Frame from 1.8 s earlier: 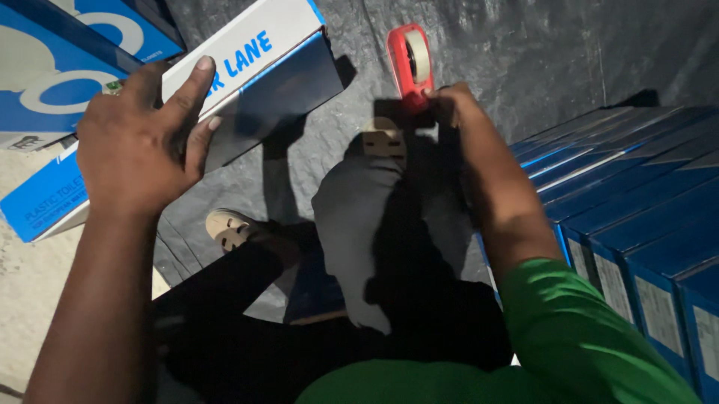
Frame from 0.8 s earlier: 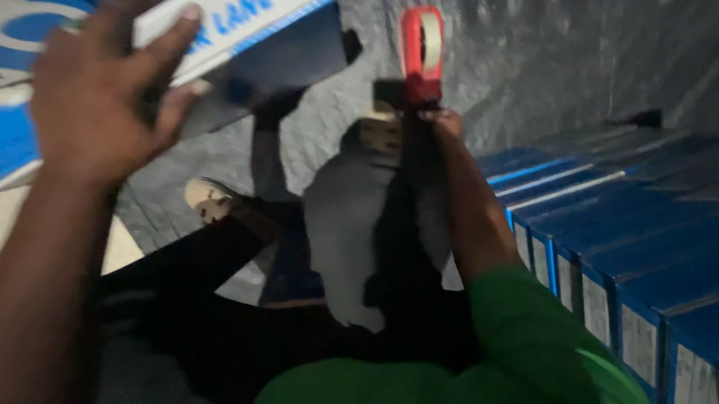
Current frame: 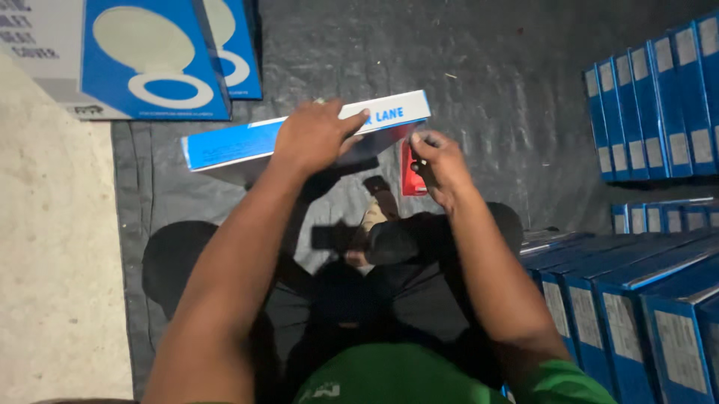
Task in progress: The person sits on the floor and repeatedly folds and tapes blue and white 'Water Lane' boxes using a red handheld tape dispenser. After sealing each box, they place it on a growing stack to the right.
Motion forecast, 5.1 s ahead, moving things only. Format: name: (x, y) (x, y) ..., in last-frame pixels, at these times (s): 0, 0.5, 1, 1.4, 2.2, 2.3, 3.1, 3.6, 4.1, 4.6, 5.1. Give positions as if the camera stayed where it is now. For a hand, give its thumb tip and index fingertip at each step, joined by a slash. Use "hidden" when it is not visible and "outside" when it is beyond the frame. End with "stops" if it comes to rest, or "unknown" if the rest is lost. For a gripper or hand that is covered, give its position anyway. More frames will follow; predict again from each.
blue and white Water Lane box: (309, 137) (310, 141) (312, 144) (313, 144) (309, 143) (310, 144) (330, 117) (320, 126) (316, 127) (305, 131) (338, 116)
left hand: (357, 140)/(366, 114) (360, 145)/(370, 119) (361, 152)/(372, 124) (357, 153)/(370, 125) (358, 148)/(370, 119) (357, 151)/(366, 119) (248, 168)/(261, 134) (240, 176)/(254, 141) (237, 177)/(254, 139) (218, 184)/(238, 146) (253, 167)/(270, 131)
right hand: (414, 135)/(412, 139) (406, 125)/(403, 131) (396, 133)/(400, 144) (393, 138)/(434, 104) (397, 129)/(412, 89) (397, 138)/(409, 89) (425, 187)/(430, 187) (418, 182)/(415, 185) (419, 189)/(417, 192) (419, 198)/(416, 201) (410, 196)/(410, 202)

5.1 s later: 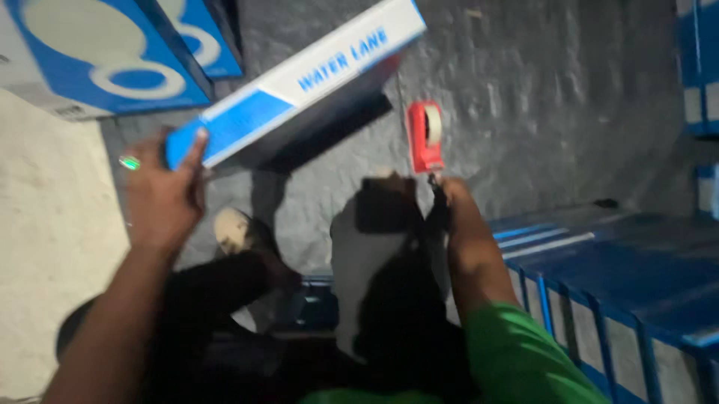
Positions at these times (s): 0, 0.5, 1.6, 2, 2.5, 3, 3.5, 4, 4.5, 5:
blue and white Water Lane box: (298, 95) (301, 96) (267, 113) (265, 116) (266, 117) (267, 117) (267, 120) (273, 115) (258, 123) (263, 121)
left hand: (203, 170)/(206, 129) (223, 168)/(222, 132) (247, 151)/(243, 118) (250, 149)/(245, 115) (251, 149)/(247, 113) (249, 149)/(246, 115) (252, 154)/(245, 117) (259, 141)/(261, 113) (254, 143)/(262, 134) (262, 147)/(261, 139)
right hand: (424, 169)/(425, 176) (455, 133)/(450, 145) (293, 131)/(288, 136) (285, 106)/(279, 109) (296, 127)/(292, 128) (283, 108)/(279, 116) (302, 124)/(297, 134) (306, 109)/(295, 123) (289, 116)/(279, 132) (285, 123)/(275, 138)

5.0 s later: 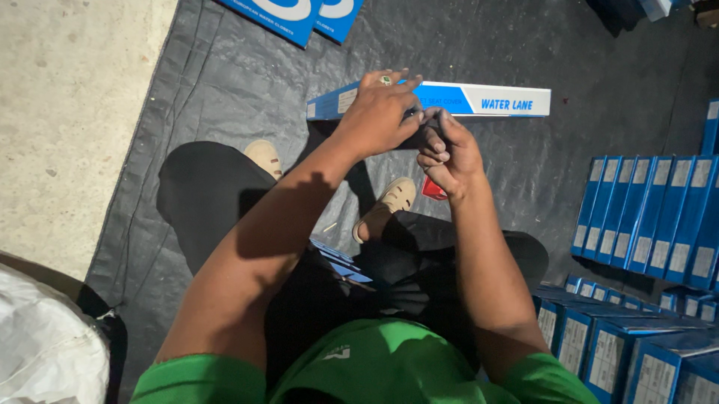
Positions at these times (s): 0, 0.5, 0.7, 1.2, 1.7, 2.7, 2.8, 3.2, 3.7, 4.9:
blue and white Water Lane box: (430, 102) (432, 101) (434, 102) (437, 101) (436, 103) (431, 106) (429, 107) (429, 107) (431, 108) (449, 115)
left hand: (418, 119)/(412, 112) (412, 126)/(409, 114) (413, 125)/(410, 114) (407, 119)/(416, 104) (412, 118)/(417, 103) (413, 119)/(416, 109) (412, 121)/(416, 110) (413, 120)/(415, 111) (411, 123)/(417, 111) (415, 110)/(403, 93)
right hand: (446, 113)/(431, 118) (447, 126)/(429, 136) (434, 132)/(428, 142) (443, 135)/(437, 142) (449, 113)/(443, 120) (442, 121)/(441, 131) (448, 122)/(446, 131) (451, 111)/(447, 120) (436, 121)/(436, 133) (391, 130)/(396, 135)

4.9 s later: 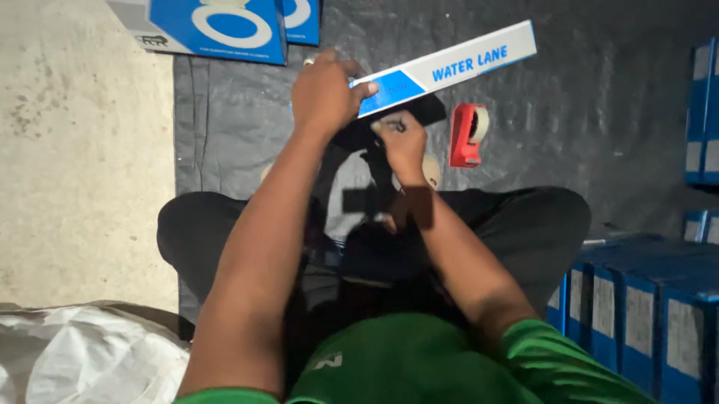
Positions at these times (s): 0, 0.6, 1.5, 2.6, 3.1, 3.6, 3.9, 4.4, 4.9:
blue and white Water Lane box: (421, 79) (415, 136) outside outside outside hidden hidden hidden hidden
blue and white Water Lane box: (204, 27) (204, 27) (204, 27) (204, 27) (204, 27) (204, 27) (204, 27) outside (267, 95)
left hand: (374, 91)/(358, 77) (301, 97)/(303, 100) outside outside outside (412, 115)/(387, 105) (248, 63)/(238, 70) (232, 58)/(219, 61) (365, 195)/(304, 142)
right hand: (369, 115)/(378, 119) (391, 146)/(404, 140) outside outside outside outside outside outside (321, 169)/(335, 159)

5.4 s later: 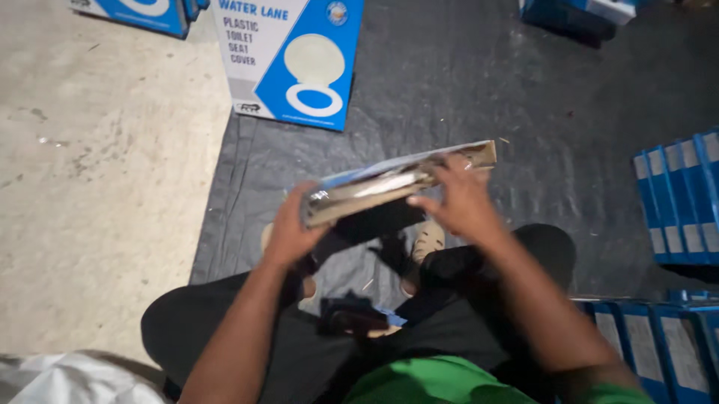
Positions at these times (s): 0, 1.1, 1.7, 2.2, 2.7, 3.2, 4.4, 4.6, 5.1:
blue and white Water Lane box: (393, 191) (392, 162) (400, 167) (398, 163) (399, 164) (407, 168) (407, 172) (404, 160) (413, 128)
left hand: (329, 225)/(314, 184) (313, 147)/(303, 134) (311, 146)/(294, 143) (320, 155)/(309, 148) (331, 149)/(283, 140) (334, 145)/(340, 130) (385, 193)/(388, 150) (384, 183)/(392, 148) (404, 155)/(410, 123)
right hand: (415, 202)/(425, 166) (456, 169)/(479, 148) (470, 152)/(476, 148) (470, 158)/(474, 152) (454, 162)/(489, 151) (448, 157)/(452, 131) (419, 195)/(428, 156) (417, 185)/(418, 148) (419, 159)/(421, 124)

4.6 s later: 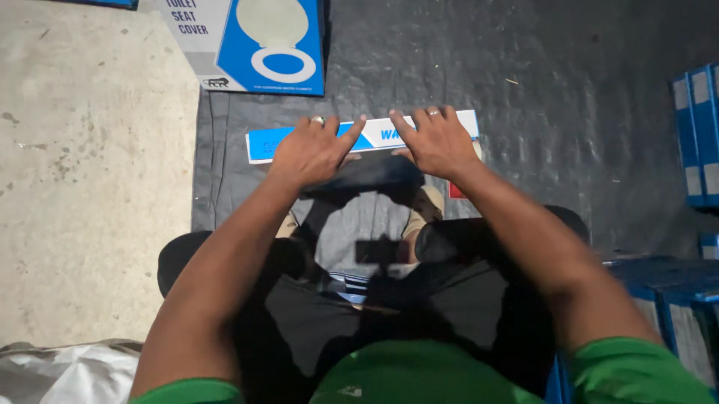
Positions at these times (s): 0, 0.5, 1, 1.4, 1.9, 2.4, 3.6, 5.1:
blue and white Water Lane box: (363, 141) (365, 110) (354, 102) (360, 98) (358, 106) (355, 105) (356, 103) (357, 122)
left hand: (355, 161)/(360, 119) (376, 124)/(381, 84) (378, 101)/(402, 77) (373, 113)/(393, 83) (366, 118)/(387, 85) (360, 116)/(379, 86) (385, 119)/(396, 92) (420, 127)/(428, 110)
right hand: (396, 157)/(393, 114) (398, 126)/(395, 83) (433, 104)/(438, 61) (474, 191)/(476, 197) (465, 195)/(461, 195) (467, 198)/(463, 197) (471, 199)/(466, 200) (474, 116)/(453, 130)

